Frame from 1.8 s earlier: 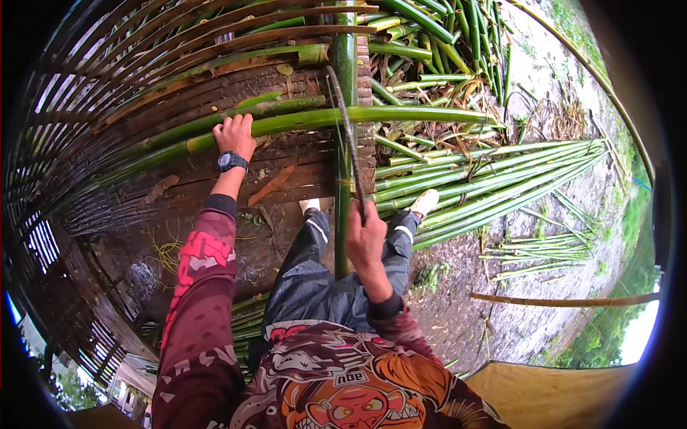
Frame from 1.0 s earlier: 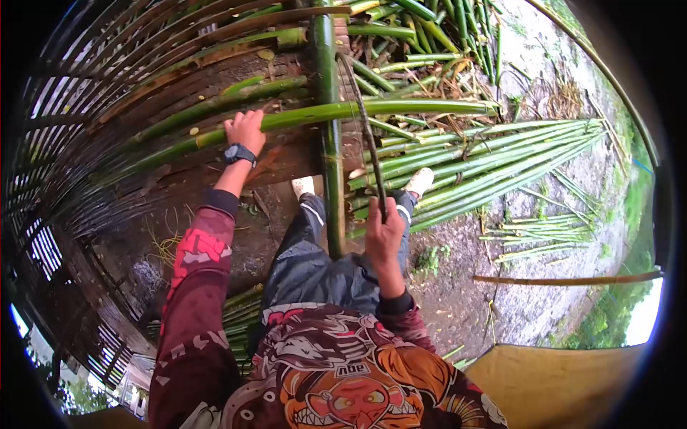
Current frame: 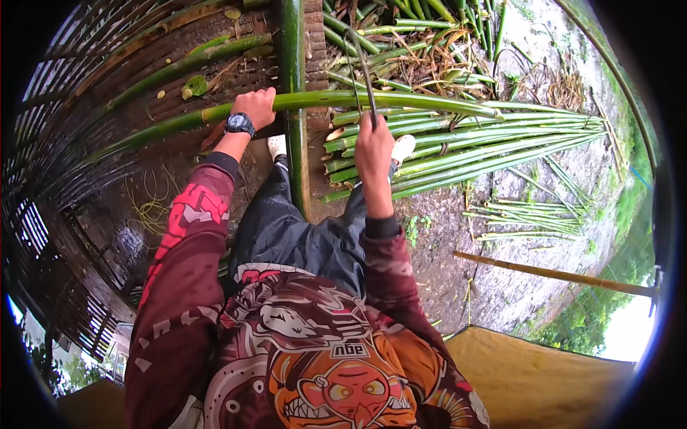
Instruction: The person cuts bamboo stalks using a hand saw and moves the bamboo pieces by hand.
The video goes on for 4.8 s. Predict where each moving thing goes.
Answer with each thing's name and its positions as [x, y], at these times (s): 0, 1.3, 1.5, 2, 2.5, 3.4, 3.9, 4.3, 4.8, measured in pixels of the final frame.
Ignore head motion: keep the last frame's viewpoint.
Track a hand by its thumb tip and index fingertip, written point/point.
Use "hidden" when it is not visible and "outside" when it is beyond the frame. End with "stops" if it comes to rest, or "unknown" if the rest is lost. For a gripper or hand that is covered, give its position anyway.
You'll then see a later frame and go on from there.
bow saw: [364, 73] [369, 106] [366, 80] [368, 75] [365, 74] [364, 79] [362, 88] [365, 81] [370, 90]
left hand: [273, 104]/[268, 97] [272, 103]/[267, 96] [272, 104]/[268, 94] [271, 101]/[262, 92] [272, 94]/[267, 81] [270, 110]/[265, 101] [269, 113]/[266, 99] [266, 100]/[263, 91] [267, 100]/[263, 89]
right hand: [366, 115]/[368, 122] [377, 157]/[375, 164] [369, 119]/[369, 128] [372, 122]/[370, 131] [369, 111]/[369, 122] [364, 129]/[363, 136] [361, 117]/[365, 127] [367, 130]/[365, 141] [372, 135]/[371, 144]

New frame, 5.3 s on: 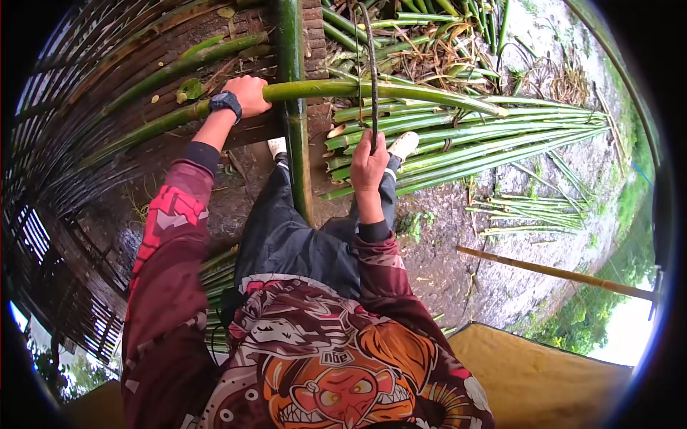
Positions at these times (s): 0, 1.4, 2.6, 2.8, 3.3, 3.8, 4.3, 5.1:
bow saw: [368, 75] [428, 61] [241, 23] stops
long green bamboo pole: [200, 109] [196, 107] [127, 218] [148, 246] [176, 373] [206, 370] hidden hidden
left hand: [268, 102]/[262, 94] [265, 93]/[260, 83] [189, 190]/[193, 187] [202, 212]/[206, 203] [173, 345]/[174, 333] [225, 352]/[226, 356] [217, 212]/[215, 212] [325, 144]/[335, 130]
right hand: [367, 133]/[364, 143] [416, 64]/[410, 92] [355, 156]/[357, 143] [361, 165]/[357, 140] [185, 348]/[176, 338] [298, 135]/[302, 124] [295, 185]/[297, 175] [396, 115]/[392, 116]

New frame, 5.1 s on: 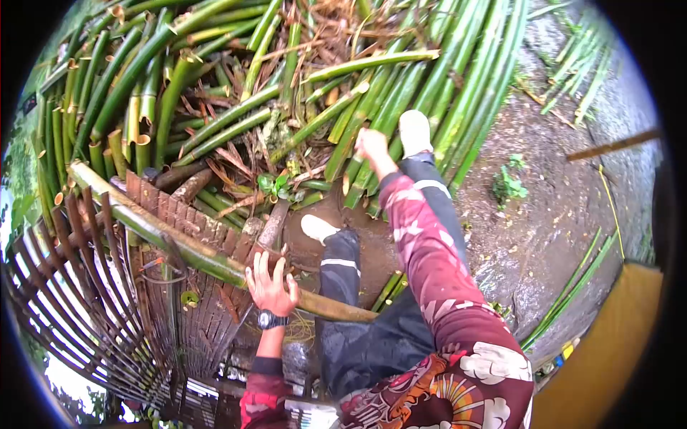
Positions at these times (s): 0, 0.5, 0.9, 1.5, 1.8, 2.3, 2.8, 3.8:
slender bamboo offcut: [370, 62] [360, 47] hidden hidden hidden hidden hidden hidden
short yellow-green bamboo piece: [320, 120] [320, 120] [319, 121] [170, 37] hidden hidden hidden hidden
short green bamboo piece: [349, 110] [349, 110] [349, 110] [349, 110] [349, 110] [333, 81] hidden hidden
left hand: [287, 278]/[281, 259] [290, 278]/[283, 263] [289, 280]/[284, 267] [289, 280]/[284, 268] [289, 281]/[284, 269] [289, 281]/[284, 270] [290, 283]/[284, 274] [276, 352]/[242, 330]
right hand: [360, 129]/[357, 136] [379, 38]/[377, 40] [312, 113]/[309, 109] [266, 4]/outside [317, 104]/[341, 93] [320, 100]/[334, 99] [332, 113]/[353, 117] [340, 237]/[320, 215]

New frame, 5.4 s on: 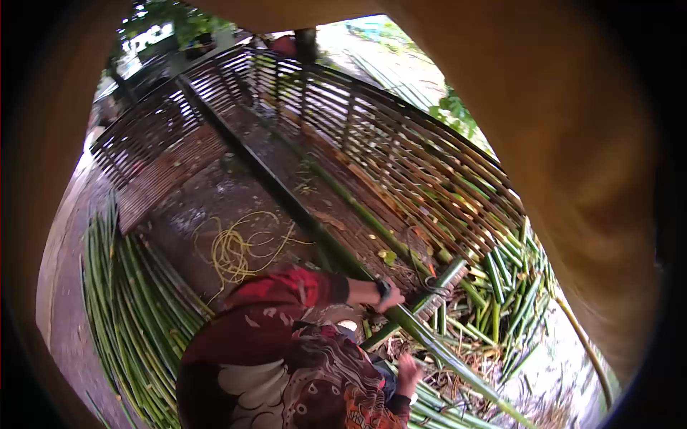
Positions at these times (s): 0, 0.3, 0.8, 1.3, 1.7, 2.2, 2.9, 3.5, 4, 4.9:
bow saw: [423, 266] [423, 266] [423, 266] [423, 266] [423, 266] [423, 266] [423, 266] [425, 247] [451, 299] [434, 288]
thick green bamboo pole: [322, 238] [296, 239] [320, 248] [341, 239] [345, 236] [377, 247] [388, 252] [377, 239] [388, 254] [407, 257]
left hand: [378, 308]/[394, 300] [317, 275]/[333, 267] [330, 247]/[347, 238] [331, 232]/[340, 227] [348, 246]/[330, 228] [371, 234]/[348, 218] [370, 236]/[351, 225] [370, 230]/[361, 209] [396, 259]/[402, 257] [400, 252]/[408, 250]
right hand: [421, 361]/[410, 351] [467, 383]/[460, 371] [456, 351]/[447, 343] [463, 352]/[457, 349] [449, 331]/[443, 326] [445, 309]/[442, 310] [442, 290]/[445, 283] [452, 258]/[450, 253] [432, 316]/[439, 318] [431, 296]/[432, 297]

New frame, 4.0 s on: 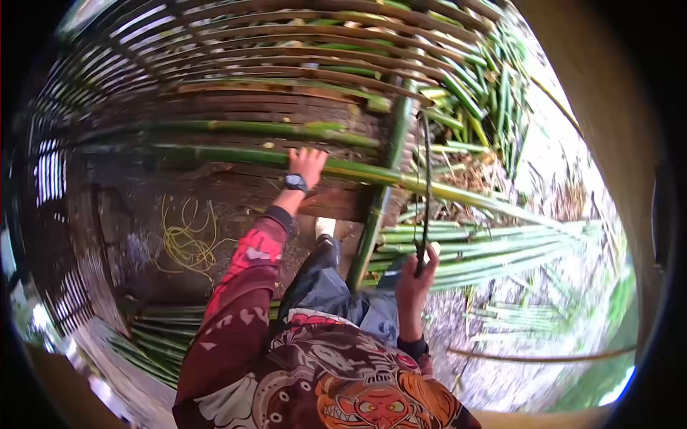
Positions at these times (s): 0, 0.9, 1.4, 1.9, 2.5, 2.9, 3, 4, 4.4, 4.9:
bow saw: [425, 193] [393, 178] [396, 169] [427, 223] [434, 228] [436, 198] [437, 221] [434, 191] [436, 178] [433, 181]
thick green bamboo pole: [301, 163] [327, 148] [331, 147] [352, 181] [359, 185] [359, 184] [362, 184] [367, 194] stops
left hand: [315, 162]/[321, 154] [314, 147]/[322, 138] [316, 145]/[324, 136] [354, 186]/[361, 175] [360, 192]/[363, 179] [362, 194]/[364, 180] [362, 195]/[365, 180] [366, 204]/[369, 188] stops
right hand: [412, 254]/[422, 246] [396, 222]/[397, 215] [400, 211]/[402, 203] [426, 266]/[426, 259] [435, 269]/[436, 262] [439, 234]/[436, 233] [440, 259]/[438, 257] [437, 217]/[435, 216] [438, 202]/[437, 201] [435, 208]/[435, 206]

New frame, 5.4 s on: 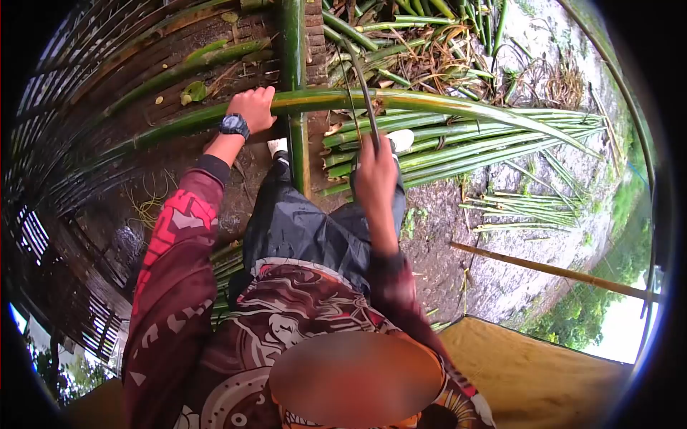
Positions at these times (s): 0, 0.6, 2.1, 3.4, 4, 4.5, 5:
bow saw: [362, 91] [373, 136] [355, 62] [359, 60] [374, 114] [371, 106] [348, 76]
thick green bamboo pole: [274, 104] [271, 101] [269, 95] [270, 88] [270, 86] [268, 84] [266, 109]
left hand: [272, 114]/[267, 96] [271, 112]/[265, 94] [272, 108]/[261, 87] [274, 99]/[261, 82] [274, 96]/[261, 81] [275, 95]/[259, 80] [275, 122]/[258, 107]
right hand: [368, 141]/[370, 133] [380, 193]/[380, 176] [360, 108]/[362, 102] [367, 102]/[364, 98] [383, 171]/[381, 163] [379, 147]/[378, 139] [351, 114]/[354, 107]

